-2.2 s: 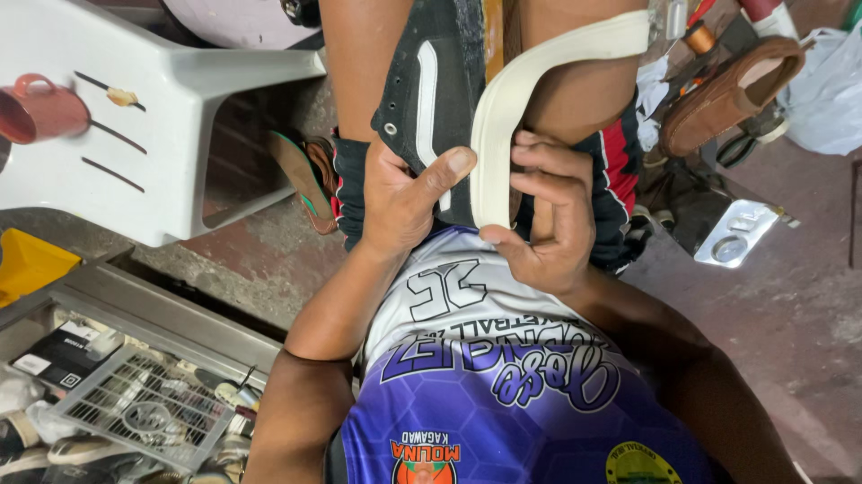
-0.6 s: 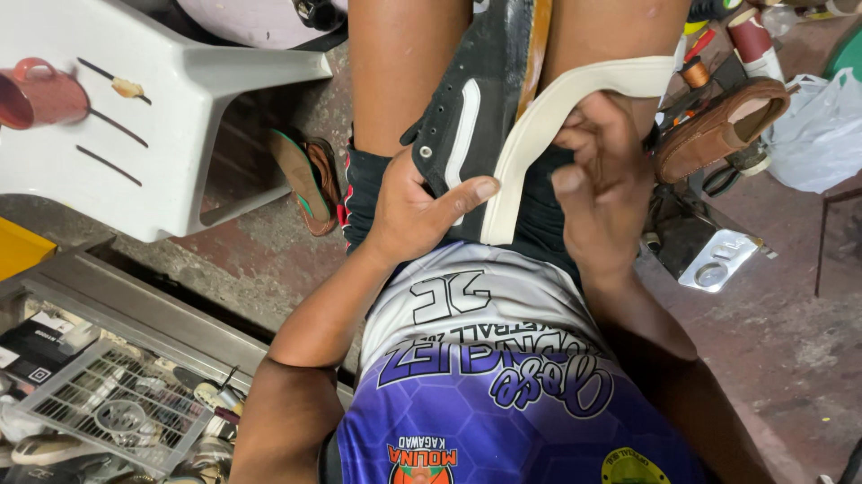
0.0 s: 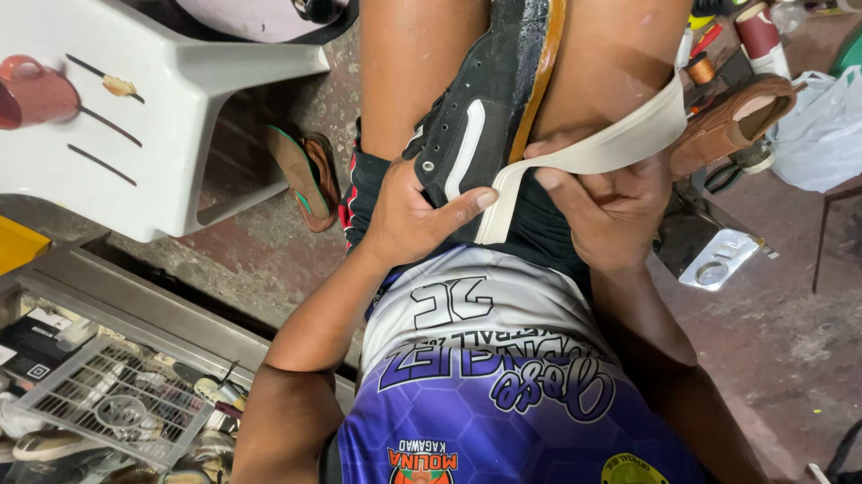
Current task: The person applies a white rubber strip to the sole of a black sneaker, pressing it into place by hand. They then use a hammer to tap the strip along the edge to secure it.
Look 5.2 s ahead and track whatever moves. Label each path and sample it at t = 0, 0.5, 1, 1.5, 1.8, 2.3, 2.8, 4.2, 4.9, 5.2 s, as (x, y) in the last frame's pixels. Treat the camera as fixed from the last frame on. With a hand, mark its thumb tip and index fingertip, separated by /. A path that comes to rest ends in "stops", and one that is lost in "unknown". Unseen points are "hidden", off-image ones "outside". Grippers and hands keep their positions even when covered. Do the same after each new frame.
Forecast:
black sneaker: (492, 114) (487, 113) (485, 116) (485, 121) (487, 124) (476, 120) (473, 118) (468, 120) (470, 115) (465, 114)
white rubber strip: (582, 156) (580, 151) (578, 157) (578, 159) (577, 159) (566, 157) (564, 150) (540, 131) (551, 130) (544, 126)
left hand: (491, 196)/(487, 168) (479, 192)/(476, 183) (482, 199)/(479, 177) (483, 205)/(481, 186) (484, 207)/(480, 186) (470, 183)/(472, 178) (469, 183)/(472, 178) (469, 169)/(465, 168) (474, 179)/(463, 181) (470, 176)/(463, 175)
right hand: (545, 166)/(594, 119) (519, 165)/(540, 163) (516, 164)/(539, 157) (516, 168)/(535, 160) (512, 168)/(530, 162) (503, 167)/(521, 160) (502, 159)/(519, 148) (491, 205)/(535, 106) (525, 151)/(547, 132) (507, 142)/(525, 122)

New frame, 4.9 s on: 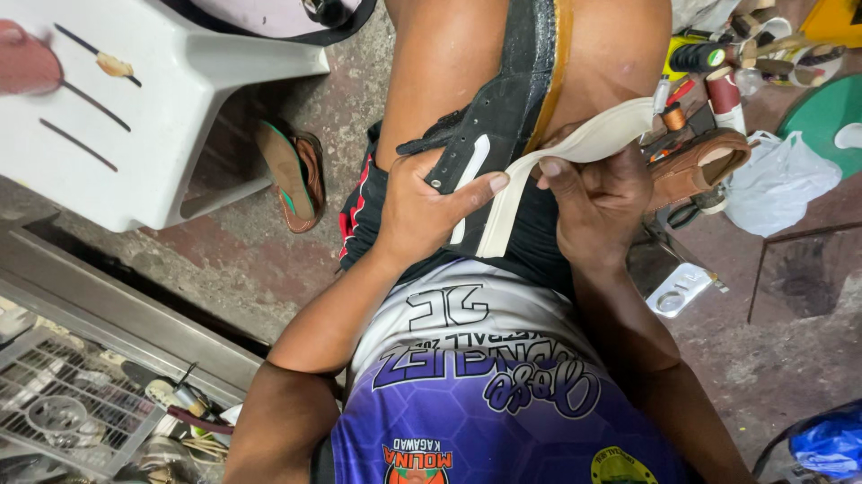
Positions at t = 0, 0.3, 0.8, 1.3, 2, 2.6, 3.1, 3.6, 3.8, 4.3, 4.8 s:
black sneaker: (502, 124) (497, 122) (492, 124) (487, 121) (485, 116) (502, 122) (515, 117) (506, 121) (503, 121) (494, 123) (492, 120)
white rubber strip: (574, 147) (570, 142) (564, 145) (556, 138) (551, 121) (576, 136) (587, 146) (580, 149) (575, 142) (566, 134) (567, 128)
left hand: (500, 184)/(487, 186) (496, 182)/(487, 180) (492, 183)/(480, 189) (497, 177)/(491, 174) (497, 158)/(490, 153) (505, 176)/(504, 151) (504, 174)/(517, 153) (496, 191)/(509, 155) (507, 195)/(511, 152) (501, 175)/(500, 164) (498, 176)/(496, 169)
right hand: (547, 163)/(570, 148) (532, 153)/(553, 136) (528, 151)/(544, 143) (520, 153)/(536, 138) (509, 146)/(546, 110) (559, 147)/(574, 123) (561, 151)/(578, 115) (556, 148)/(568, 133) (547, 142)/(566, 124) (539, 139)/(554, 122) (533, 134)/(550, 121)

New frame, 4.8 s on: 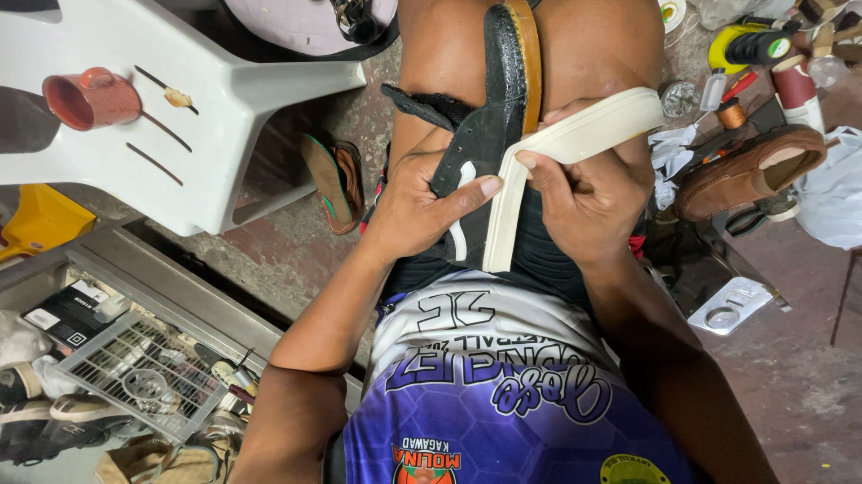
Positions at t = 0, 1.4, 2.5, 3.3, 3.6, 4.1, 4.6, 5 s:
white rubber strip: (559, 141) (559, 137) (569, 135) (564, 125) (560, 110) (596, 124) (583, 109) (567, 109)
left hand: (493, 188)/(494, 181) (497, 168)/(490, 162) (494, 167)/(493, 156) (498, 159)/(497, 152) (500, 159)/(494, 159) (498, 162)/(493, 157) stops
right hand: (526, 147)/(541, 135) (565, 143)/(579, 92) (526, 133)/(538, 127) (523, 131)/(552, 106) (524, 138)/(553, 105) (535, 137)/(557, 130) (523, 126)/(545, 110) (514, 154)/(545, 105)

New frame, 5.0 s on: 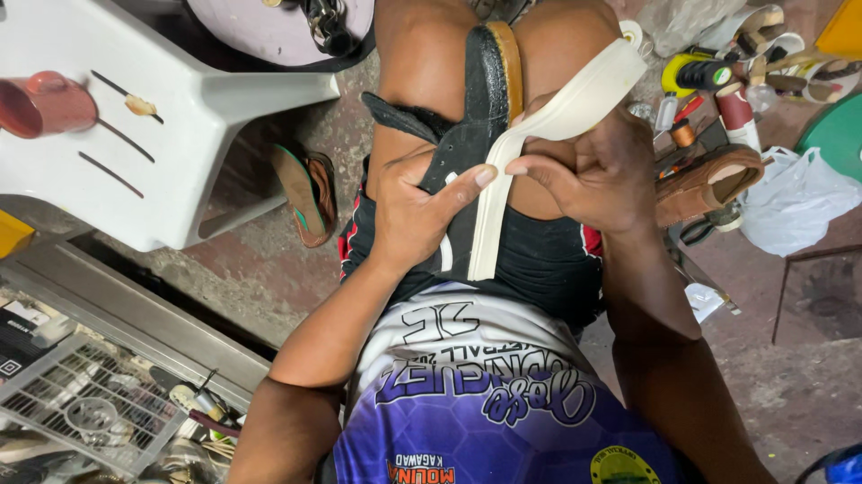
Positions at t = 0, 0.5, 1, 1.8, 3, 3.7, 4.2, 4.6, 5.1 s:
black sneaker: (471, 141) (468, 147) (471, 141) (474, 148) (472, 152) (499, 176) (490, 182) (463, 207) (453, 208)
white rubber strip: (555, 121) (540, 118) (550, 112) (557, 131) (530, 99) (587, 135) (595, 140) (574, 139) (555, 133)
left hand: (490, 173)/(483, 172) (485, 172)/(478, 183) (489, 177)/(483, 183) (489, 183)/(482, 180) (488, 185)/(480, 178) (498, 223)/(484, 213) (497, 223)/(485, 204) (498, 148)/(497, 121) (528, 150)/(518, 127)
right hand: (505, 163)/(534, 117) (503, 203)/(538, 110) (526, 140)/(544, 114) (512, 130)/(526, 132) (500, 121)/(529, 89) (586, 160)/(582, 113) (552, 150)/(569, 141) (531, 166)/(544, 149) (510, 190)/(537, 149)

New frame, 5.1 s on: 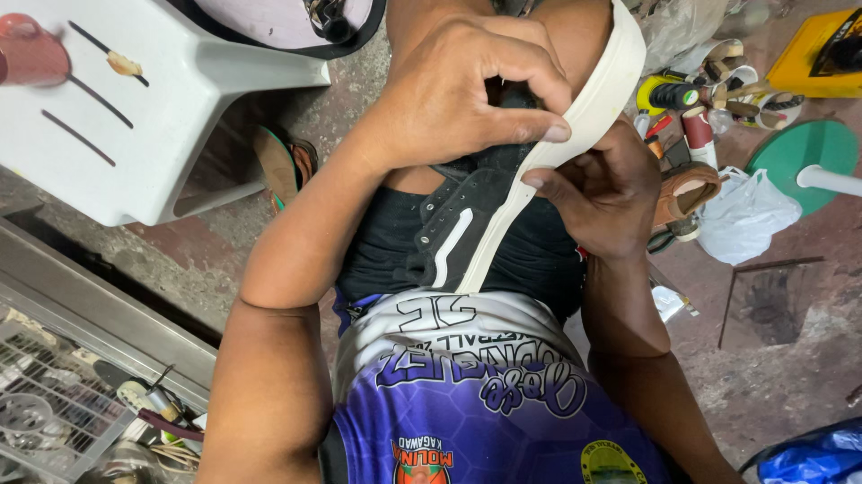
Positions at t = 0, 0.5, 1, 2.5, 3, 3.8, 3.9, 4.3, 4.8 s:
black sneaker: (477, 191) (475, 195) (479, 188) (488, 197) (493, 198) (495, 204) (495, 206) (494, 205) (494, 198)
white rubber strip: (582, 124) (568, 122) (578, 129) (597, 134) (597, 128) (591, 132) (593, 134) (583, 131) (578, 119)
left hand: (558, 136)/(551, 114) (553, 115)/(544, 103) (517, 126)/(549, 88) (519, 164)/(567, 92) (532, 162)/(572, 86) (534, 170)/(577, 86) (532, 171)/(581, 86) (532, 167)/(576, 85) (567, 111)/(583, 87)
right hand: (531, 178)/(559, 140) (526, 166)/(552, 142) (547, 166)/(561, 145) (556, 170)/(577, 149) (558, 160)/(573, 136) (554, 160)/(570, 138) (551, 163)/(569, 135) (554, 156)/(576, 142) (549, 138)/(575, 118)

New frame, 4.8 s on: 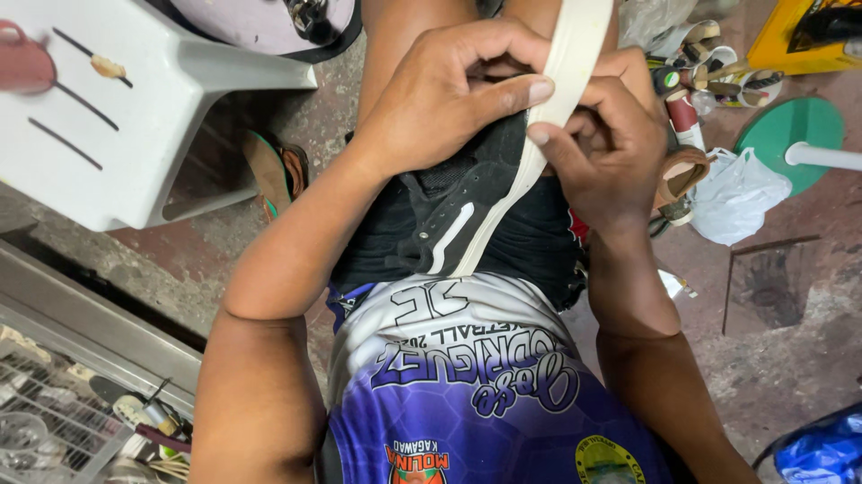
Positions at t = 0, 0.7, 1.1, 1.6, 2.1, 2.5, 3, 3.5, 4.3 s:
black sneaker: (477, 181) (473, 170) (472, 169) (493, 176) (496, 162) (505, 162) (508, 145) (505, 97) (499, 68)
white rubber strip: (556, 97) (540, 107) (540, 103) (575, 98) (572, 98) (582, 92) (579, 90) (627, 102) (655, 109)
left hand: (544, 88)/(559, 63) (533, 70)/(542, 61) (532, 61)/(540, 55) (535, 93)/(517, 62) (449, 236)/(414, 219) (487, 232)/(458, 185) (535, 189)/(483, 184) (503, 163)/(473, 143) (516, 148)/(456, 95)
right hand: (528, 118)/(553, 97) (493, 192)/(554, 97) (510, 183)/(561, 92) (588, 99)/(604, 84) (592, 77)/(609, 67) (588, 92)/(603, 74) (593, 85)/(614, 62) (616, 127)/(636, 97) (596, 120)/(640, 116)

